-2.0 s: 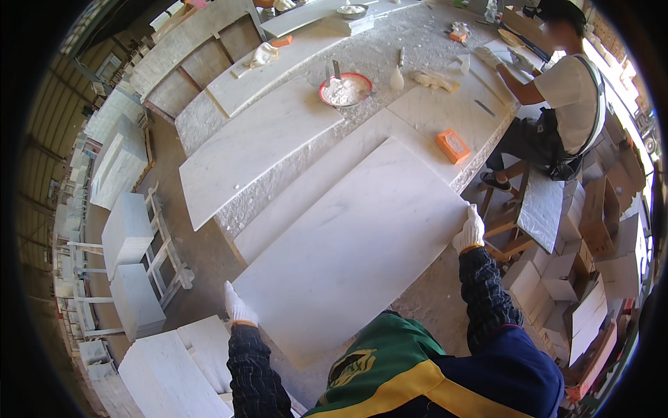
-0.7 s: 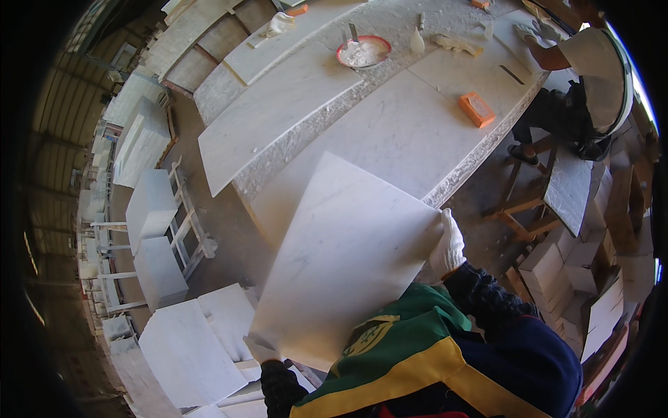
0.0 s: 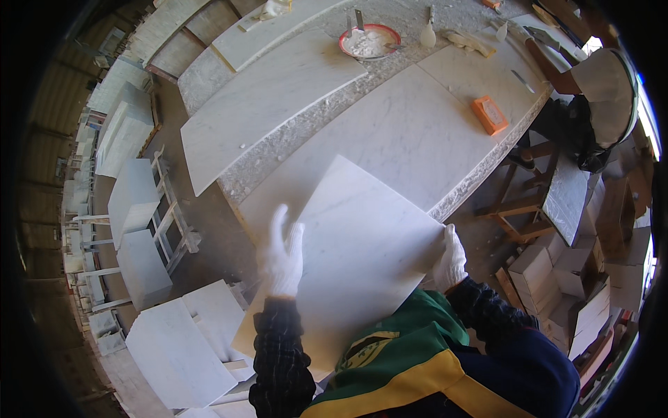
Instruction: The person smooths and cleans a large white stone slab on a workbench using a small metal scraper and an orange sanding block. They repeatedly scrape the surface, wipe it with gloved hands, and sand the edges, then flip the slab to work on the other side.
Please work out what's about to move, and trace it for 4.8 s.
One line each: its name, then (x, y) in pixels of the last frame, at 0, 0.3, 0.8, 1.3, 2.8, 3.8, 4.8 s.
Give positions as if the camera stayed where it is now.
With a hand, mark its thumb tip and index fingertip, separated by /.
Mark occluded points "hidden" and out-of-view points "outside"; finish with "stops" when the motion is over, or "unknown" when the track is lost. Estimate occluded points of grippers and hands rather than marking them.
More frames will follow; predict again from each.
small metal scraper: (378, 56) (378, 56) (378, 56) (393, 50) (376, 156) (371, 160) (393, 183)
left hand: (293, 227)/(279, 215) (319, 210)/(308, 214) (314, 212)/(305, 216) (313, 221)/(305, 224) (312, 213)/(303, 219) (312, 211)/(304, 216) (316, 210)/(307, 216)
right hand: (450, 225)/(433, 228) (464, 224)/(460, 223) (426, 86)/(422, 83) (388, 44)/(399, 47) (398, 152)/(390, 152) (395, 164)/(385, 156) (415, 184)/(401, 176)

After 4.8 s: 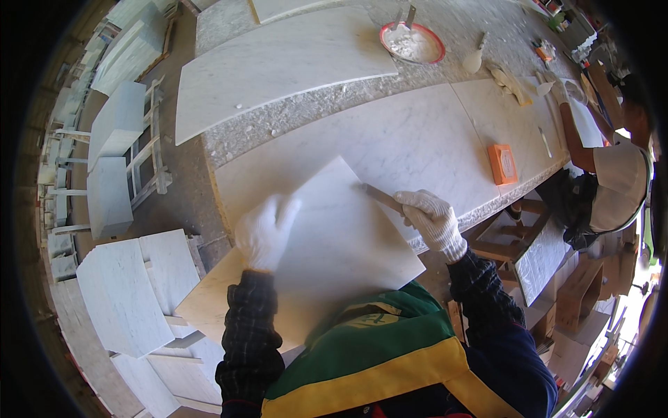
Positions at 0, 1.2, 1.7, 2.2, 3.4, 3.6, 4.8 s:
small metal scraper: (384, 199) (358, 163) (362, 163) (376, 182) (358, 168) (372, 182) (423, 60)
right hand: (406, 207)/(395, 195) (385, 182)/(371, 167) (386, 183)/(371, 164) (396, 201)/(386, 184) (377, 188)/(360, 168) (389, 205)/(383, 187) (437, 66)/(439, 68)

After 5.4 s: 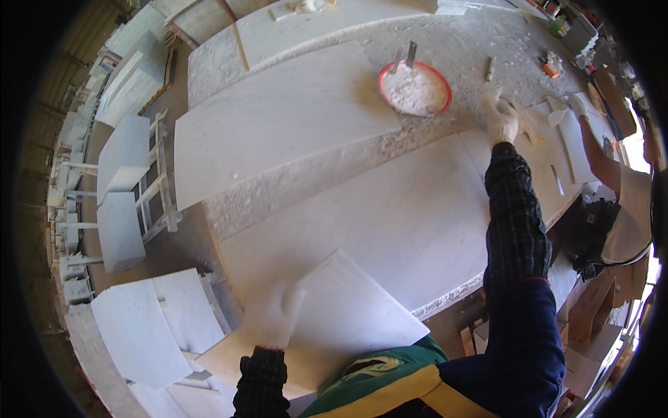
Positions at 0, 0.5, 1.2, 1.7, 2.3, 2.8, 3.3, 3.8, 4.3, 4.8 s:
small translucent squeeze bottle: (488, 101) (415, 240) (382, 246) (379, 245) (377, 245) (376, 244) (377, 241) (377, 238) (378, 237) (480, 118)
right hand: (486, 98)/(487, 98) (420, 244)/(419, 226) (395, 246)/(370, 236) (393, 244)/(385, 236) (396, 242)/(365, 234) (396, 241)/(366, 233) (393, 240)/(368, 232) (392, 238)/(391, 229) (393, 241)/(369, 230) (473, 125)/(476, 122)

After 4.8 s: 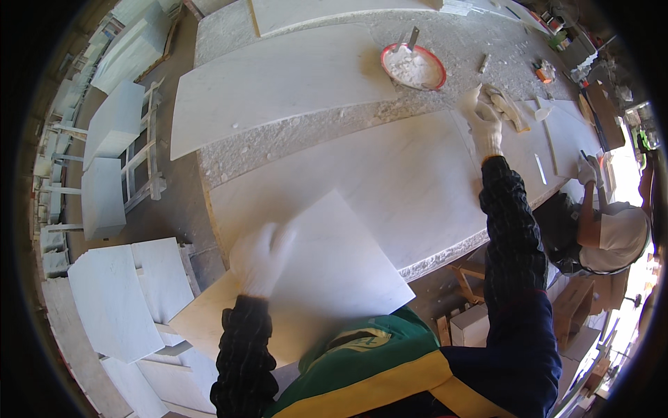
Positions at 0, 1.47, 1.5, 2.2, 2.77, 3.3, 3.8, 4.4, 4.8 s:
small metal scraper: (416, 87) (434, 81) (433, 81) (377, 175) (349, 201) (352, 197) (352, 198) (430, 101) (421, 110)
small translucent squeeze bottle: (470, 101) (459, 86) stops
right hand: (464, 107)/(466, 106) (433, 84)/(435, 89) (433, 85)/(435, 89) (394, 183)/(386, 179) (370, 208)/(364, 198) (370, 207)/(365, 196) (373, 205)/(367, 195) (439, 106)/(434, 103) (441, 124)/(435, 116)

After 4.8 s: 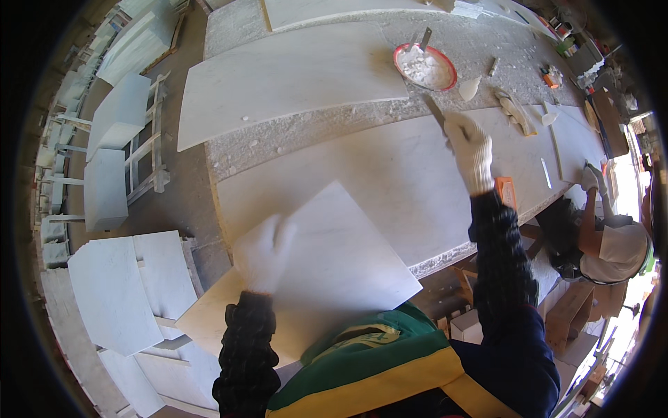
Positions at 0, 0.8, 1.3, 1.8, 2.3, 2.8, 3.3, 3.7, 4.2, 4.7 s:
small metal scraper: (435, 110) (376, 258) (383, 242) (392, 250) (412, 236) (401, 203) (326, 184) (315, 196) stops
left hand: (289, 225)/(277, 217) (338, 247)/(342, 200) (283, 157)/(263, 118) (311, 223)/(289, 174) (276, 146)/(244, 115) (301, 211)/(290, 207) (282, 206)/(271, 186) (281, 209)/(274, 187) (282, 207)/(280, 187) (283, 207)/(281, 187)
right hand: (452, 124)/(446, 116) (385, 270)/(384, 260) (397, 259)/(394, 248) (403, 250)/(399, 243) (420, 236)/(414, 233) (413, 218)/(404, 195) (341, 170)/(329, 171) (322, 180)/(310, 184) (326, 175)/(314, 173) (337, 166)/(321, 178)

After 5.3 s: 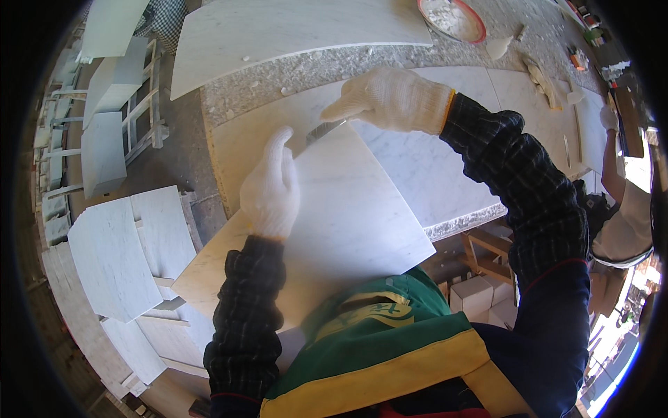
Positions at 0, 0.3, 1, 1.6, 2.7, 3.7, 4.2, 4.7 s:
small metal scraper: (326, 130) (325, 129) (336, 133) (334, 122) (354, 159) (334, 128) (403, 158) (354, 134)
right hand: (349, 113)/(327, 117) (357, 113)/(330, 117) (371, 121)/(339, 122) (361, 113)/(336, 107) (392, 162)/(363, 153) (362, 136)/(346, 119) (421, 169)/(408, 154) (386, 137)/(367, 125)

